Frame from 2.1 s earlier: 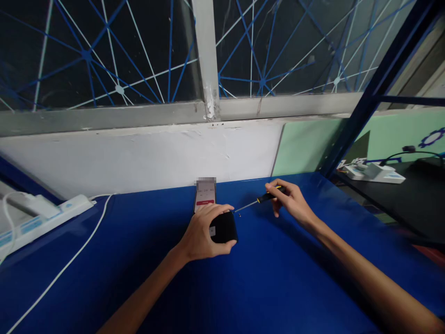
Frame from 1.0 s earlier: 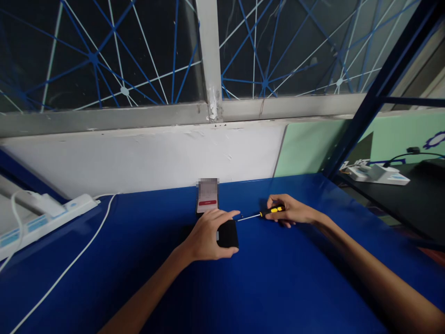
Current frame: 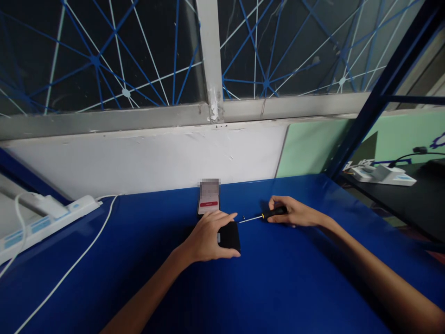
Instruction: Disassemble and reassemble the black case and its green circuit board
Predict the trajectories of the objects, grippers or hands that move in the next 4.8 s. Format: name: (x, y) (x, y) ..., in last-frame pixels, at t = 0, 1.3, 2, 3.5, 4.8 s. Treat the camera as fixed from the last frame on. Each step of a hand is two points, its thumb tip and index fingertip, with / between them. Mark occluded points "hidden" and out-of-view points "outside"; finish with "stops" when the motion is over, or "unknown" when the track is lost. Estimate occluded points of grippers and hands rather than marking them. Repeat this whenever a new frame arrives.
left hand: (241, 258)/(241, 216) (242, 258)/(242, 224) (243, 260)/(242, 223) (234, 226)/(237, 216) (232, 222)/(234, 225)
right hand: (269, 222)/(273, 213) (267, 216)/(271, 213) (266, 212)/(273, 218) (268, 203)/(271, 212) (262, 209)/(265, 218)

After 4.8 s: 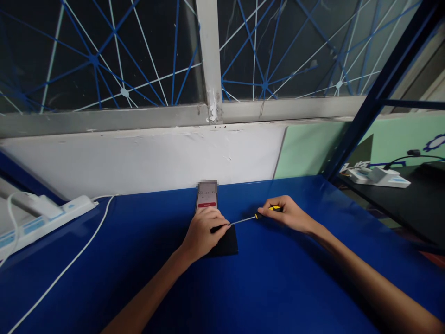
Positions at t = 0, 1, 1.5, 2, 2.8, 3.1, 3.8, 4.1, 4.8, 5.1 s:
black case: (221, 240) (222, 238) (219, 222) (218, 221) (219, 228) (220, 231) stops
yellow and black screwdriver: (258, 215) (263, 211) (269, 209) (267, 211) (265, 221) (265, 225) (265, 227) stops
left hand: (229, 224)/(232, 227) (240, 266)/(239, 214) (234, 236)/(230, 201) (234, 235)/(229, 201) (235, 243)/(234, 209) (235, 246)/(236, 213) (235, 246)/(237, 217) stops
right hand: (260, 210)/(262, 219) (265, 210)/(266, 209) (272, 206)/(273, 210) (268, 209)/(269, 212) (268, 224)/(270, 221) (267, 225)/(273, 229) (267, 236)/(268, 230) (265, 228)/(274, 237) (263, 231)/(270, 237) (265, 237)/(268, 236)

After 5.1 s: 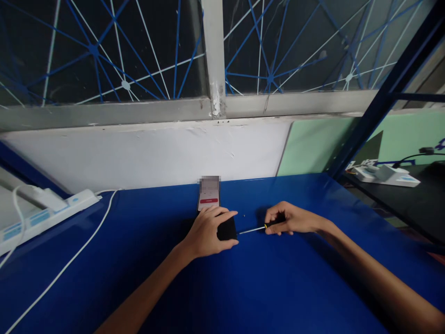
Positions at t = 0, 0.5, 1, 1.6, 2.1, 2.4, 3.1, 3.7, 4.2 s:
yellow and black screwdriver: (266, 226) (266, 227) (266, 226) (266, 225) (266, 226) (266, 226) (267, 229) (270, 214) (269, 215)
right hand: (268, 234)/(270, 233) (266, 232)/(271, 233) (267, 234)/(270, 232) (264, 226)/(272, 236) (264, 227)/(273, 237) (265, 235)/(268, 230) (264, 228)/(273, 240) (266, 213)/(280, 223) (265, 215)/(278, 225)

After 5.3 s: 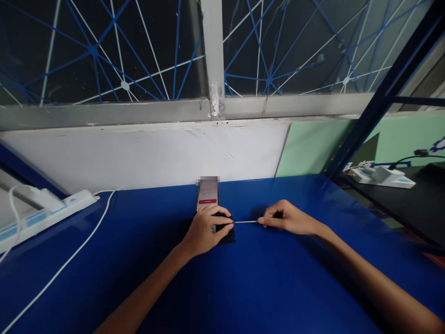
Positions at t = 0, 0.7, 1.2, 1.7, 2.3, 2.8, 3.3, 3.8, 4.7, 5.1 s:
black case: (220, 230) (220, 230) (220, 230) (216, 229) (199, 244) (192, 260) (207, 248) (221, 234) stops
yellow and black screwdriver: (262, 222) (262, 223) (268, 215) (272, 208) (270, 213) (269, 214) (266, 217) (262, 219) (265, 218) (261, 222)
left hand: (231, 225)/(236, 227) (232, 226)/(236, 228) (237, 225)/(241, 226) (222, 242)/(226, 219) (209, 245)/(208, 213) (162, 271)/(209, 248) (210, 268)/(209, 230) (232, 224)/(232, 223) (237, 234)/(238, 216) (232, 224)/(235, 226)
right hand: (260, 222)/(270, 231) (260, 225)/(268, 232) (267, 216)/(274, 225) (273, 209)/(288, 219) (270, 215)/(285, 222) (268, 215)/(283, 222) (264, 217)/(276, 227) (260, 220)/(276, 229) (263, 219)/(272, 228) (259, 222)/(267, 231)

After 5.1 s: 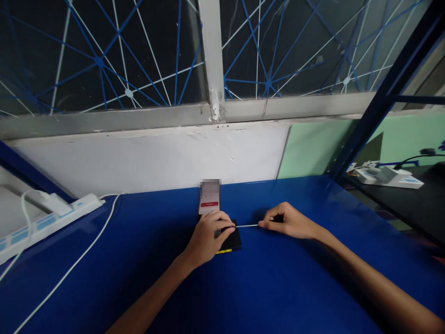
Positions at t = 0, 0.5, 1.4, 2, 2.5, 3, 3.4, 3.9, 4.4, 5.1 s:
left hand: (234, 227)/(237, 229) (232, 227)/(237, 228) (240, 258)/(239, 217) (237, 256)/(238, 216) (238, 258)/(240, 224) (238, 260)/(241, 222) (235, 233)/(234, 230) (232, 229)/(234, 231) (231, 228)/(234, 232) (236, 236)/(237, 222)

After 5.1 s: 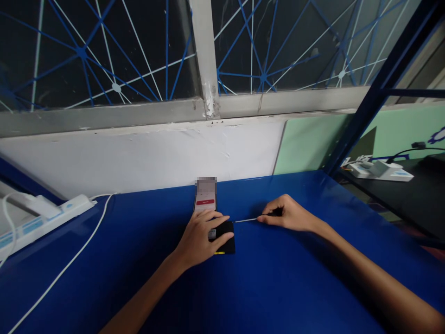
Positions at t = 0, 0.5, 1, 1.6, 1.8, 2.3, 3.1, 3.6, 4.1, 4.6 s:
left hand: (231, 234)/(232, 219) (237, 262)/(234, 222) (237, 260)/(235, 222) (237, 259)/(234, 223) (237, 258)/(234, 222) (236, 256)/(233, 221) stops

